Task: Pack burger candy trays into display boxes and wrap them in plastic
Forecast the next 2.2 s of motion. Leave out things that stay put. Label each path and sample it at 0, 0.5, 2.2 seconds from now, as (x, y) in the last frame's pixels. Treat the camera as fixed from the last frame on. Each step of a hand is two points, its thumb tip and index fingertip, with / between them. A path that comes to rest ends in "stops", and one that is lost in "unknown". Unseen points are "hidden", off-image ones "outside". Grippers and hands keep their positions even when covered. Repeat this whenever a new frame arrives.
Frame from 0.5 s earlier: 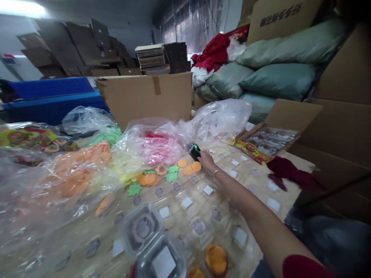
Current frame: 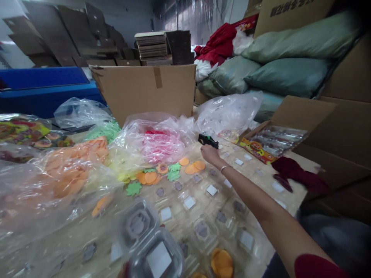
orange candy discs: (195, 167) (188, 169) outside
right hand: (203, 152)/(202, 151) (184, 167)/(184, 162) outside

